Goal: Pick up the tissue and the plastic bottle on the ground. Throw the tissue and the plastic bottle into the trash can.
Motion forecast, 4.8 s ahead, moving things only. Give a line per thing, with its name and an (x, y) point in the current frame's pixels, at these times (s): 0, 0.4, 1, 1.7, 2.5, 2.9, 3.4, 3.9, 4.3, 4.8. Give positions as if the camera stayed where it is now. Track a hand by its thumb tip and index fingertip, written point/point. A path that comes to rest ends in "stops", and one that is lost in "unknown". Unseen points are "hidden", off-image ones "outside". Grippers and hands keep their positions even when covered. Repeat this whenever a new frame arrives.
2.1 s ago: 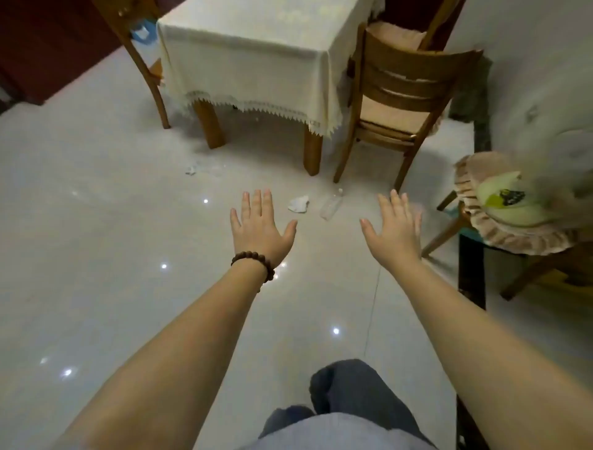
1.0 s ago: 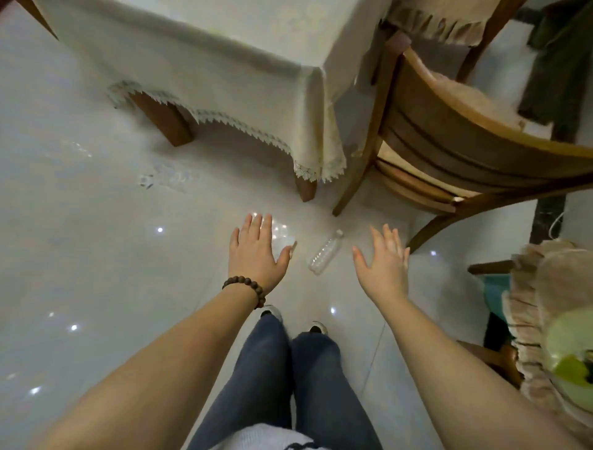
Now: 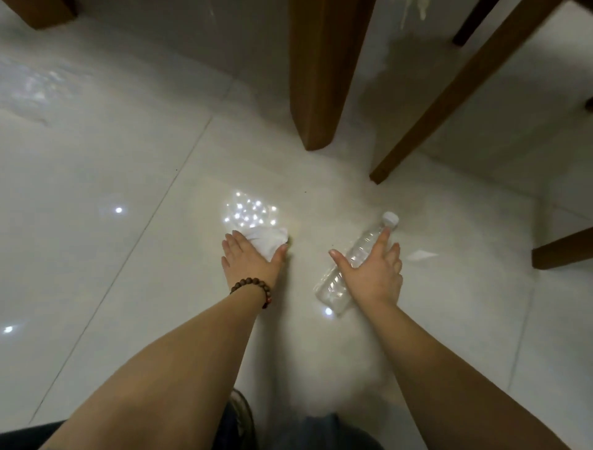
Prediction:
larger crumpled white tissue: (266, 241) (276, 249) hidden hidden hidden hidden hidden hidden hidden hidden
clear plastic bottle with white cap: (355, 263) (356, 250) hidden hidden hidden hidden hidden hidden hidden hidden
left hand: (282, 244)/(232, 231) (271, 250)/(264, 247) unknown
right hand: (332, 248)/(391, 227) (339, 255)/(369, 213) unknown

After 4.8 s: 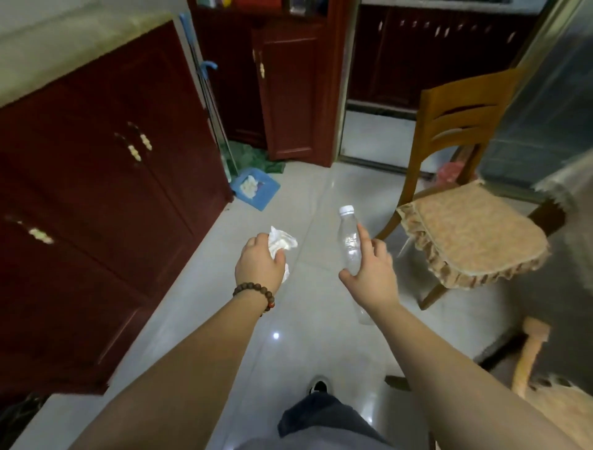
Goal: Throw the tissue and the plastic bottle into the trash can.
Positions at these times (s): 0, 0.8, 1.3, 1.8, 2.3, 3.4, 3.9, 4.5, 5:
larger crumpled white tissue: (281, 242) (313, 111) (358, 98) (417, 88) (446, 105) (448, 183) (452, 186) stops
clear plastic bottle with white cap: (352, 255) (355, 105) (387, 82) (443, 70) (469, 81) (473, 156) (472, 168) (458, 165) (458, 165)
left hand: (278, 248)/(269, 239) (308, 89)/(304, 85) (354, 71)/(352, 70) (418, 56)/(416, 55) (452, 67)/(452, 67) (462, 154)/(470, 153) (455, 153)/(462, 150) (473, 119)/(480, 117) (495, 76)/(506, 75)
right hand: (341, 267)/(363, 223) (348, 111)/(365, 86) (380, 88)/(400, 69) (433, 76)/(459, 61) (459, 84)/(487, 77) (467, 152)/(486, 157) (464, 164)/(483, 169) (484, 124)/(497, 129) (498, 80)/(514, 86)

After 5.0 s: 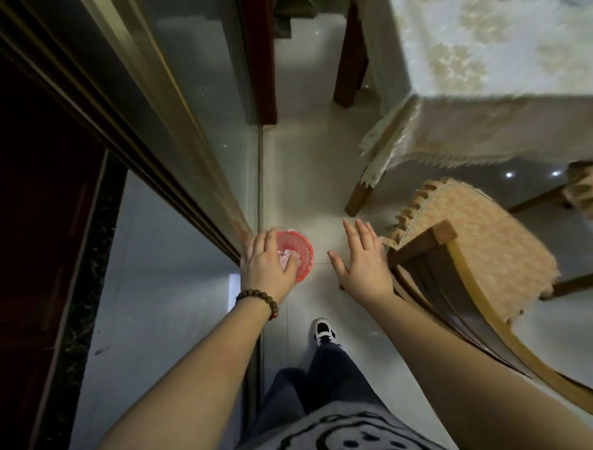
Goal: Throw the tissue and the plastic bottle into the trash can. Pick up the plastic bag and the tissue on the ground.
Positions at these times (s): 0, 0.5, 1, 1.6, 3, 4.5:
left hand: (293, 250)/(271, 224) (393, 321)/(383, 281) outside outside outside outside
right hand: (331, 248)/(348, 218) (428, 345)/(461, 329) outside outside outside outside

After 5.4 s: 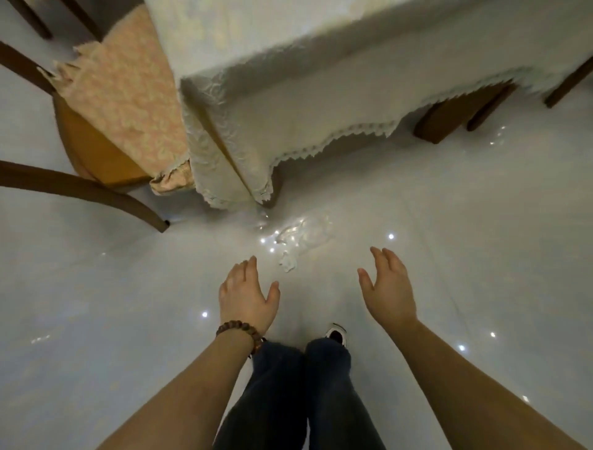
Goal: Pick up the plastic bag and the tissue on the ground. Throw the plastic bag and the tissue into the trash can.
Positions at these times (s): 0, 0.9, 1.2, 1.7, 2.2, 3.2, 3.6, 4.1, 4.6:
small crumpled white tissue: (287, 264) (288, 259) (268, 247) (261, 249) (161, 298) outside outside outside outside
clear plastic bag: (304, 235) (304, 235) (298, 237) (285, 245) (208, 280) outside outside outside outside
left hand: (274, 279)/(252, 255) (288, 260)/(282, 255) (271, 248)/(262, 248) (264, 249)/(255, 247) (164, 296)/(149, 295) outside outside outside outside
right hand: (361, 268)/(374, 247) (304, 238)/(314, 216) (293, 242)/(303, 216) (298, 232)/(299, 224) (228, 253)/(227, 235) outside outside outside outside

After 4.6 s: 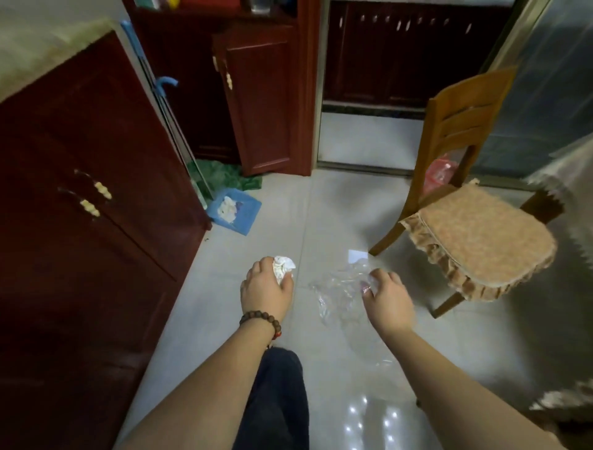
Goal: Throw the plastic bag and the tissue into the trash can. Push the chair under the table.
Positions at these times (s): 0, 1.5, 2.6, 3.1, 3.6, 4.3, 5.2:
small crumpled white tissue: (283, 267) (394, 88) (437, 154) (428, 173) stops
clear plastic bag: (341, 292) (411, 91) (446, 154) (443, 167) (437, 173) (436, 178) (462, 109)
left hand: (287, 272)/(274, 261) (397, 75)/(395, 73) (441, 143)/(443, 143) (441, 157)/(444, 156) (438, 155)/(442, 154) (436, 157)/(441, 155) (458, 100)/(461, 101)
right hand: (366, 284)/(371, 275) (422, 94)/(427, 95) (453, 158)/(456, 160) (456, 170)/(458, 171) (439, 174)/(453, 173) (440, 175)/(444, 180) (466, 107)/(476, 113)

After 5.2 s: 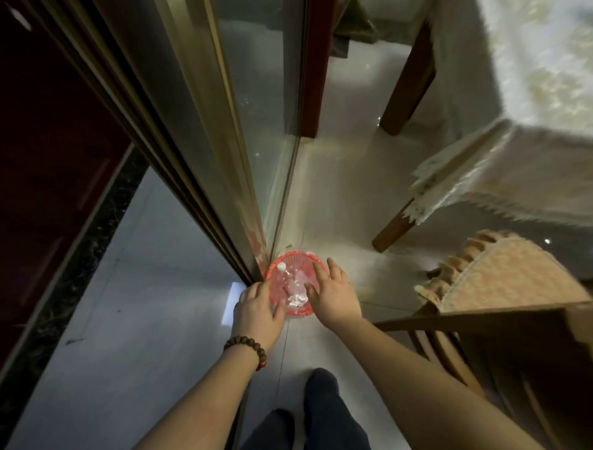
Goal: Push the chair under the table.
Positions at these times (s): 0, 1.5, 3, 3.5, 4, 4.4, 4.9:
wooden chair with peach cushion: (505, 311) outside outside outside outside outside outside
left hand: (283, 294)/(270, 276) outside outside outside outside outside outside
right hand: (307, 280)/(316, 258) outside outside outside outside outside outside

